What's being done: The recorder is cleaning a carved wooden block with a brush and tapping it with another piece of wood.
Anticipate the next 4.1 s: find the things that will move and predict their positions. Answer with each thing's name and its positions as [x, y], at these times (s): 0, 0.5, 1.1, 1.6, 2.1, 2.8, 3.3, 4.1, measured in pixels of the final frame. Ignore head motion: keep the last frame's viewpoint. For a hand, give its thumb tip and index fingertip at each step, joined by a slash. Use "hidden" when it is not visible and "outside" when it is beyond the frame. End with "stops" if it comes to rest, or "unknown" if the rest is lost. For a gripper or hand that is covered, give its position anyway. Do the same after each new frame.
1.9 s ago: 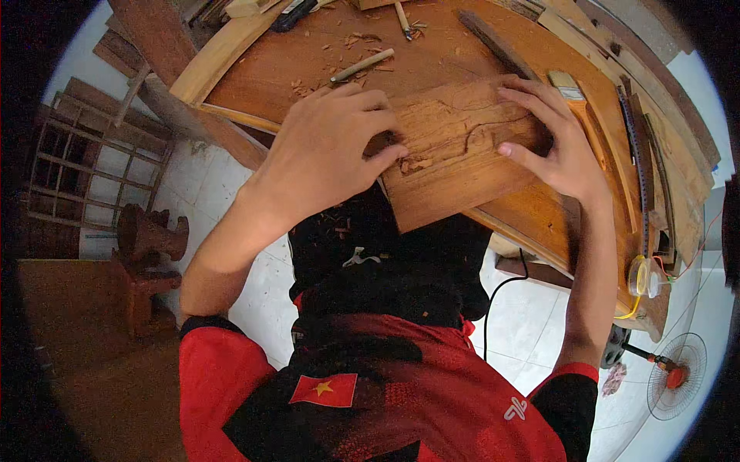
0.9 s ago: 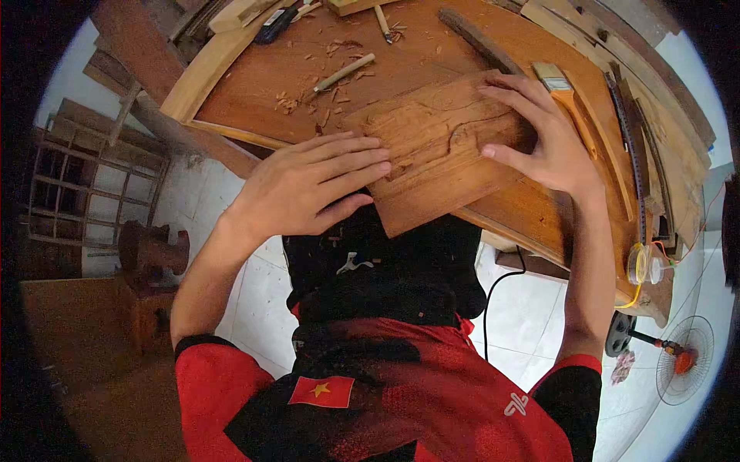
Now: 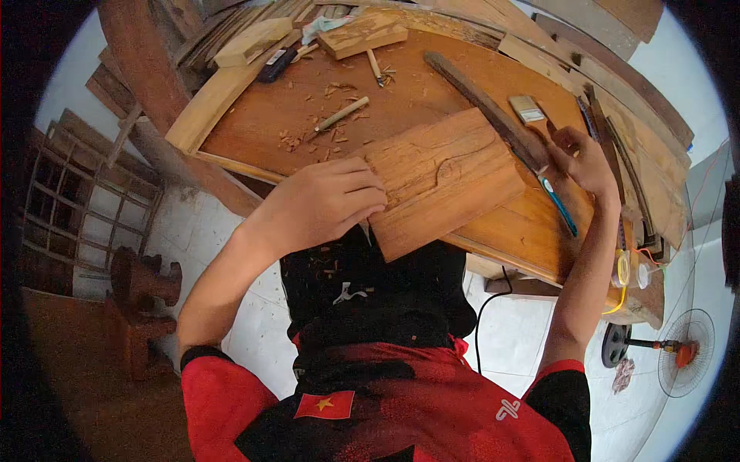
orange-handled paintbrush: [539, 125] [539, 125] [550, 131] [505, 116] [401, 150] [430, 119] [418, 133] [451, 111]
left hand: [372, 214]/[381, 202] [316, 116]/[318, 105] [395, 245]/[403, 192] [368, 199]/[368, 159] [353, 172]/[352, 146] [346, 163]/[348, 147] [342, 165]/[346, 147] [348, 185]/[362, 168]
right hand: [552, 148]/[556, 140] [548, 194]/[558, 184] [571, 140]/[579, 138] [571, 115]/[556, 113] [434, 144]/[427, 133] [462, 121]/[453, 110] [447, 128]/[438, 125] [467, 110]/[465, 116]

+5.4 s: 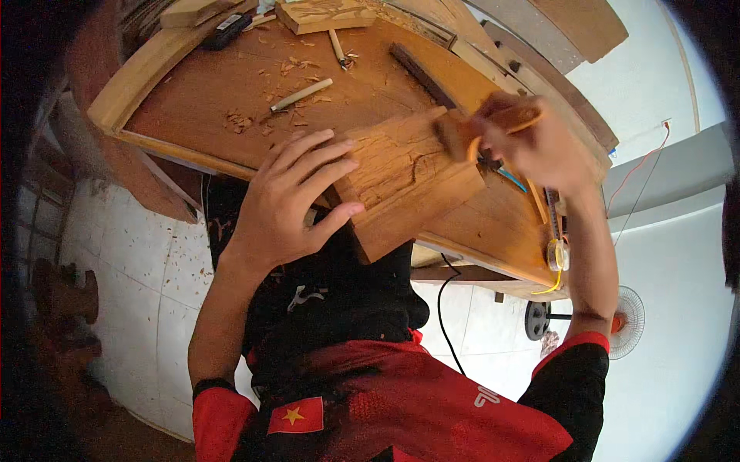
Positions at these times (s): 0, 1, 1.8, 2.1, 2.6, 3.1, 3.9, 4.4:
orange-handled paintbrush: [474, 133] [495, 95] [404, 173] [429, 102] [402, 115] [394, 102] [401, 134] [411, 115]
left hand: [347, 205]/[345, 165] [356, 218]/[344, 170] [357, 209]/[315, 121] [364, 214]/[316, 130] [354, 188]/[320, 104] [353, 203]/[325, 101] [341, 200]/[315, 104] [346, 202]/[317, 105]
right hand: [475, 130]/[477, 132] [491, 84]/[496, 85] [415, 184]/[403, 169] [429, 121]/[441, 111] [400, 126]/[409, 118] [387, 120]/[393, 102] [396, 143]/[388, 134] [410, 125]/[400, 121]

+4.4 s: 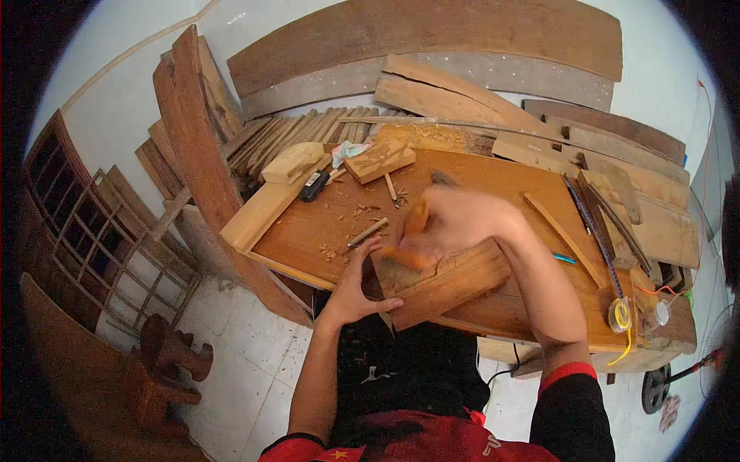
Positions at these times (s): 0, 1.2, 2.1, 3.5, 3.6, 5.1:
orange-handled paintbrush: [410, 240] [425, 221] [409, 261] [407, 263] [406, 263] [451, 250]
right hand: [405, 248]/[409, 244] [420, 225]/[422, 213] [407, 257]/[412, 246] [401, 259]/[420, 259] [399, 265]/[420, 267] [454, 233]/[453, 233]

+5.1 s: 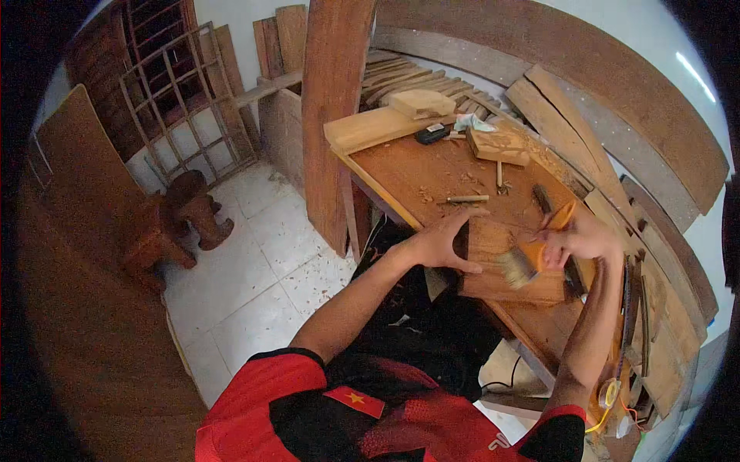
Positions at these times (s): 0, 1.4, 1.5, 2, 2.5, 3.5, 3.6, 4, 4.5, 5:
orange-handled paintbrush: [535, 252] [548, 237] [570, 236] [532, 247] [551, 236] [519, 242] [546, 228] [547, 228] [578, 239] [536, 223]
left hand: [476, 272]/[484, 212] [474, 275]/[481, 263] [475, 277]/[481, 267] [469, 280]/[489, 252] [463, 277]/[479, 254] [464, 269]/[478, 240] [465, 265]/[478, 240] [492, 259]/[501, 237] [472, 265]/[487, 245] [454, 257]/[471, 238]
right hand: [546, 239]/[542, 240] [547, 225]/[547, 225] [569, 222]/[571, 219] [537, 238]/[538, 242] [549, 237]/[556, 238] [525, 227]/[529, 237] [546, 219]/[552, 225] [545, 220]/[553, 228] [578, 220]/[582, 225] [536, 210]/[534, 213]

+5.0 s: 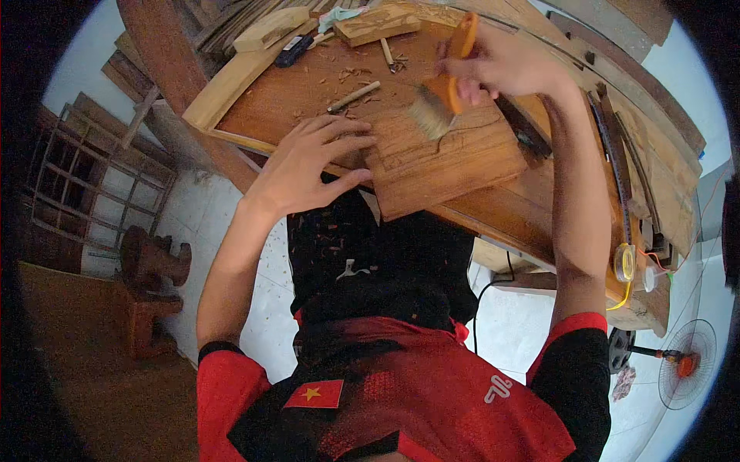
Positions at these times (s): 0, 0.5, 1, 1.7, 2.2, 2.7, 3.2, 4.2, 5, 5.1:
orange-handled paintbrush: [445, 85] [431, 136] [451, 89] [453, 93] [482, 87] [475, 87] [435, 115] [458, 97] [498, 91] [516, 92]
left hand: [360, 174]/[370, 141] [365, 179]/[377, 146] [346, 266]/[357, 247] [305, 212]/[296, 190] [374, 282]/[381, 248] [396, 268]/[401, 232] [341, 207]/[334, 174] [322, 118]/[316, 107] [339, 109]/[339, 103] [340, 107]/[337, 102]
right hand: [435, 70]/[438, 74] [426, 116]/[432, 120] [446, 80]/[456, 83] [458, 77]/[461, 77] [493, 72]/[484, 66] [482, 70]/[481, 72] [448, 104]/[445, 103] [465, 79]/[459, 85] [497, 76]/[505, 80] [508, 71]/[518, 78]

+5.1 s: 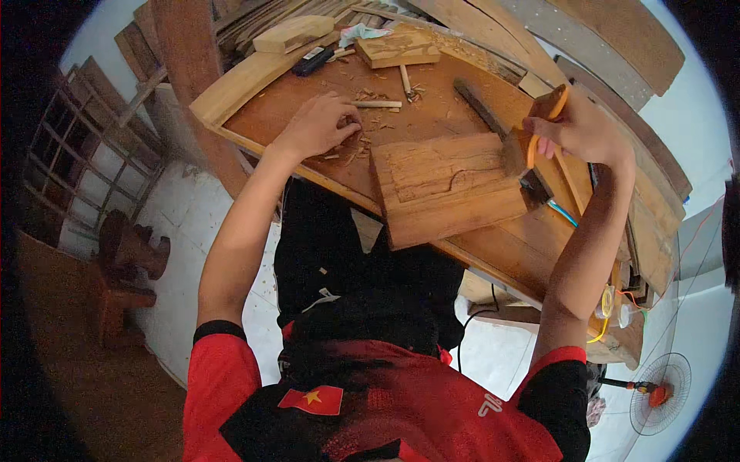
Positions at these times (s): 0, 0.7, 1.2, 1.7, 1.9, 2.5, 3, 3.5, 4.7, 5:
orange-handled paintbrush: [530, 143] [502, 145] [540, 137] [542, 138] [550, 128] [520, 143] [559, 134] [596, 220] [592, 234] [579, 224]
left hand: [355, 127]/[353, 122] [420, 76]/[421, 72] [414, 82]/[416, 79] [424, 84]/[428, 76] [419, 85]/[420, 80] [410, 220]/[443, 183] [383, 227]/[417, 190] [387, 217]/[404, 197] [426, 76]/[422, 69] [407, 167]/[410, 159]
right hand: [526, 123]/[533, 130] [502, 129]/[506, 136] [534, 118]/[538, 125] [535, 115]/[542, 117] [549, 109]/[549, 123] [529, 131]/[529, 141] [569, 153]/[562, 137] [591, 238]/[594, 222] [574, 262]/[592, 242] [567, 263]/[578, 237]

